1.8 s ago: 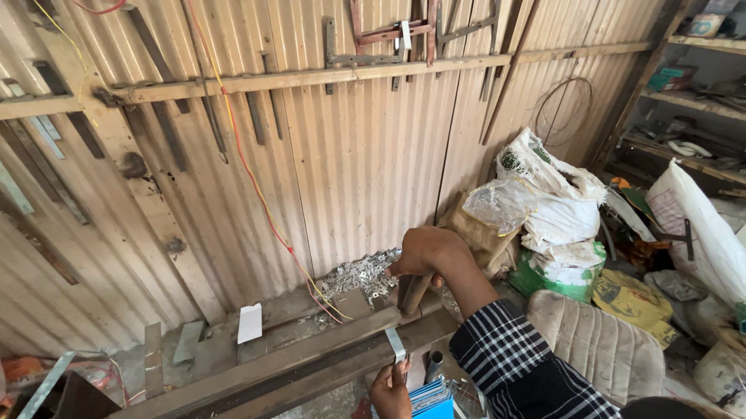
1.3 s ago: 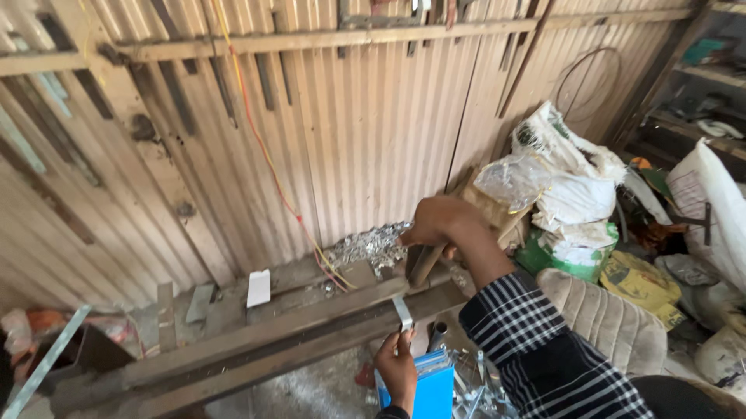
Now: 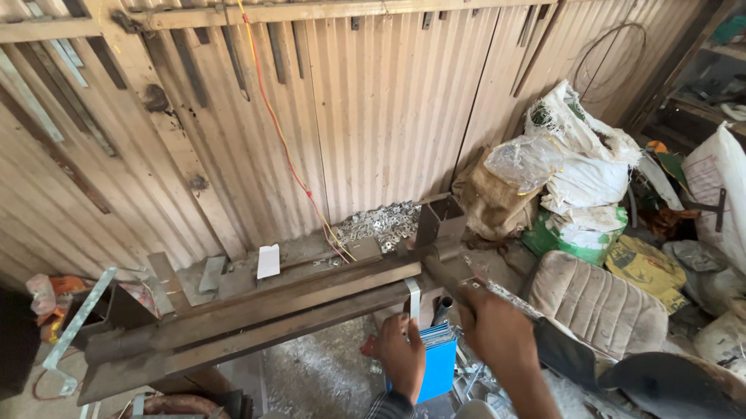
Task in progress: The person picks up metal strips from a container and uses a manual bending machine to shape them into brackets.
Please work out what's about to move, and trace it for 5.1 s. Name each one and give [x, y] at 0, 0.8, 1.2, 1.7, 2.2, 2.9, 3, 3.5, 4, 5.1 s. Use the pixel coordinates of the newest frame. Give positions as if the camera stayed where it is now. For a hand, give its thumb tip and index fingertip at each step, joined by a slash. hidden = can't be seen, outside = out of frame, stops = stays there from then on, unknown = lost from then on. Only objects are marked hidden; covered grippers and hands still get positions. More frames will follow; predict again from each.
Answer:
bending machine lever handle: [452, 286] [440, 243] [434, 231] [433, 227] [431, 226] [434, 228] [446, 220] [452, 217] [434, 229] [429, 230]
galvanized metal strip: [414, 303] [403, 283] [502, 352] [409, 290] [456, 371] hidden hidden hidden hidden hidden
galvanized metal strip: hidden hidden hidden hidden hidden hidden hidden hidden outside [410, 287]
left hand: [412, 319]/[408, 317] [430, 325]/[441, 317] [464, 346]/[478, 333] [414, 309]/[420, 299] [458, 354]/[466, 359] outside outside outside [187, 404]/outside [411, 302]/[410, 297]
right hand: [461, 307]/[460, 291] [435, 236]/[450, 227] [433, 214]/[444, 212] [432, 210]/[440, 207] [431, 209]/[443, 209] [444, 204]/[452, 197] [447, 198]/[454, 191] [451, 200]/[454, 193] [435, 210]/[446, 201] [432, 211]/[443, 209]

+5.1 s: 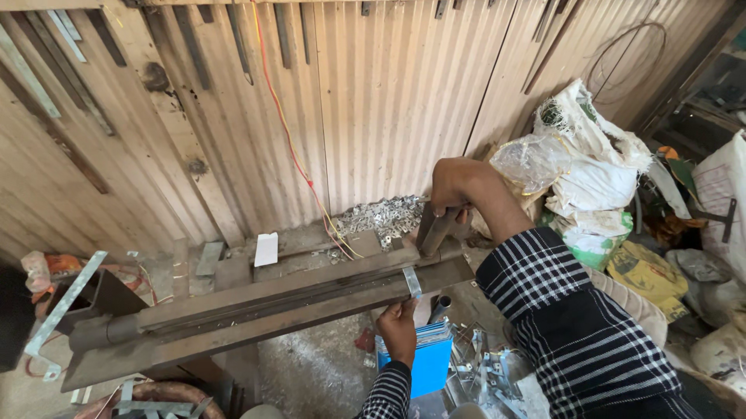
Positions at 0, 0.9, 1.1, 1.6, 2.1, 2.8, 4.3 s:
bending machine lever handle: [438, 230] [452, 302] [452, 298] [439, 231] stops
galvanized metal strip: [414, 286] [417, 299] [413, 290] [466, 286] [416, 289] [411, 284] [468, 357]
left hand: [415, 301]/[413, 296] [436, 341]/[436, 337] [434, 323]/[432, 315] [456, 302]/[469, 291] [414, 312]/[416, 303] [409, 299]/[413, 297] [470, 356]/[466, 365]
right hand: [442, 211]/[453, 209] [459, 331]/[465, 317] [455, 321]/[462, 310] [440, 217]/[454, 214] [439, 215]/[454, 213] [442, 214]/[450, 210] [434, 198]/[446, 192]

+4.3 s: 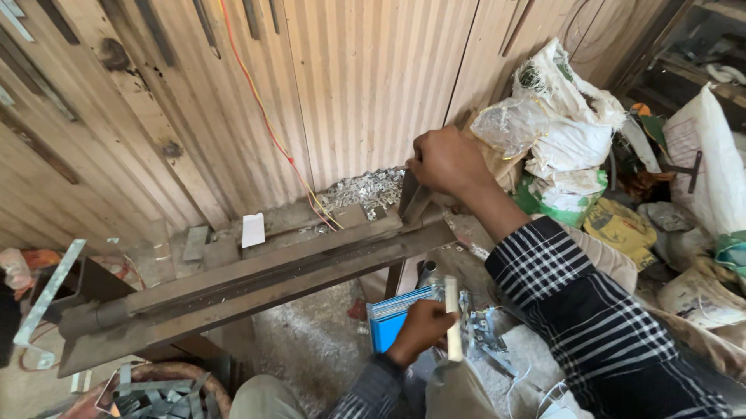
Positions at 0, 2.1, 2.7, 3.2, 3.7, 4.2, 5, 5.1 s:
bending machine lever handle: [418, 200] [420, 194] [408, 198] [409, 190] [409, 190] [416, 200] [417, 207] [422, 216]
galvanized metal strip: hidden [113, 355] [382, 259] stops
left hand: [454, 316]/[450, 325] [148, 372]/[156, 359] [388, 284]/[393, 282] [386, 278]/[388, 277] [386, 269]/[389, 265] [388, 270]/[390, 266] [387, 269]/[389, 268] [386, 276]/[386, 274]
right hand: [410, 165]/[422, 159] [416, 154]/[430, 148] [397, 147]/[415, 149] [416, 162]/[410, 143] [417, 160]/[411, 144] [435, 190]/[426, 167] [437, 207]/[429, 186] [444, 225]/[437, 204]

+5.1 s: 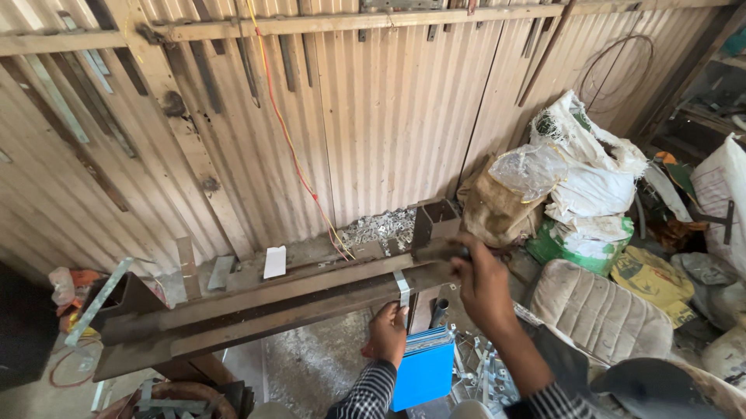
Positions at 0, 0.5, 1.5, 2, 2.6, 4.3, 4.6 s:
bending machine lever handle: [441, 251] [450, 310] [430, 228] [426, 228] [452, 286] hidden hidden
left hand: [404, 309]/[405, 308] [413, 339]/[413, 332] [409, 320]/[407, 327] [402, 310]/[404, 315] [403, 316]/[401, 316] outside outside
right hand: [462, 261]/[455, 241] [472, 354]/[476, 344] [442, 204]/[432, 180] [439, 205]/[429, 182] [470, 314]/[474, 294] unknown

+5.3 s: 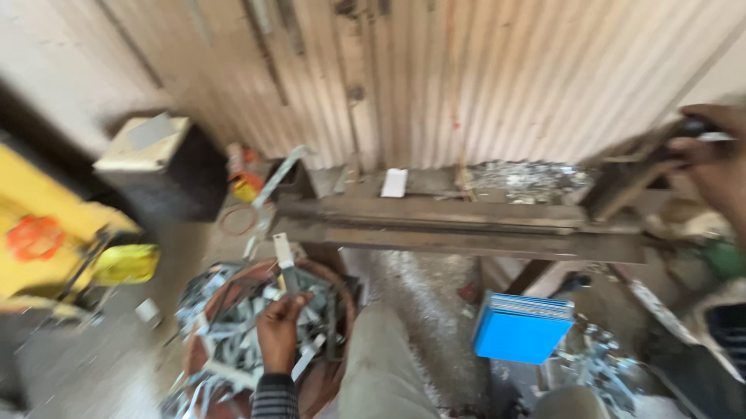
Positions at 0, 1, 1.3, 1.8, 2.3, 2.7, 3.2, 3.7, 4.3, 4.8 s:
bending machine lever handle: [641, 175] [629, 172] [627, 174] [635, 264] [661, 240] [628, 175] [628, 177] [630, 175] [629, 178] [613, 284]
galvanized metal strip: [287, 265] [541, 249] [538, 248] [538, 257] [550, 244] [647, 289] [567, 247] [545, 250] [541, 246] [538, 258]
left hand: [304, 306]/[305, 306] [535, 270]/[525, 280] [532, 267]/[529, 276] [534, 278]/[527, 277] [543, 294]/[549, 294] [605, 284]/[608, 280] [557, 274]/[563, 271] [540, 275]/[541, 275] [539, 264]/[542, 266] [536, 274]/[527, 260]
right hand: [697, 147]/[701, 118] [659, 139]/[661, 109] [654, 140]/[659, 109] [648, 304]/[671, 283] [686, 254]/[694, 224] [651, 144]/[650, 115] [655, 146]/[658, 118] [658, 146]/[660, 117] [661, 154]/[664, 123] [626, 337]/[642, 322]

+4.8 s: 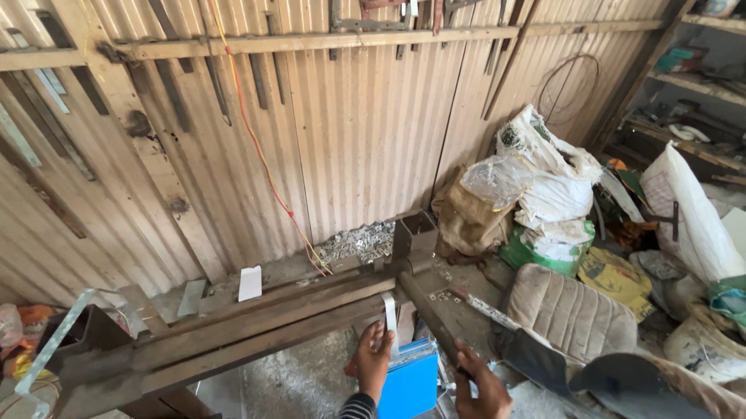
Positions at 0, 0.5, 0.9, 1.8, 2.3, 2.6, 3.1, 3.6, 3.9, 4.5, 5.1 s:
bending machine lever handle: [434, 322] [420, 249] [415, 246] [414, 239] [414, 236] [413, 238] [411, 237] [410, 241] [409, 240] [428, 273] [439, 317]
galvanized metal strip: [390, 317] [416, 340] [471, 342] hidden hidden hidden hidden hidden hidden hidden hidden
galvanized metal strip: hidden hidden hidden hidden hidden outside [403, 325] [397, 315] [394, 312] [390, 315] [390, 309]
left hand: [393, 332]/[384, 321] [422, 341]/[424, 339] [484, 343]/[464, 350] outside outside outside [395, 367]/[392, 351] [393, 341]/[391, 327] [389, 335]/[387, 332] [389, 337]/[387, 332] [394, 350]/[399, 343]
right hand: [458, 363]/[460, 347] [435, 241]/[434, 220] [430, 228]/[426, 206] unknown

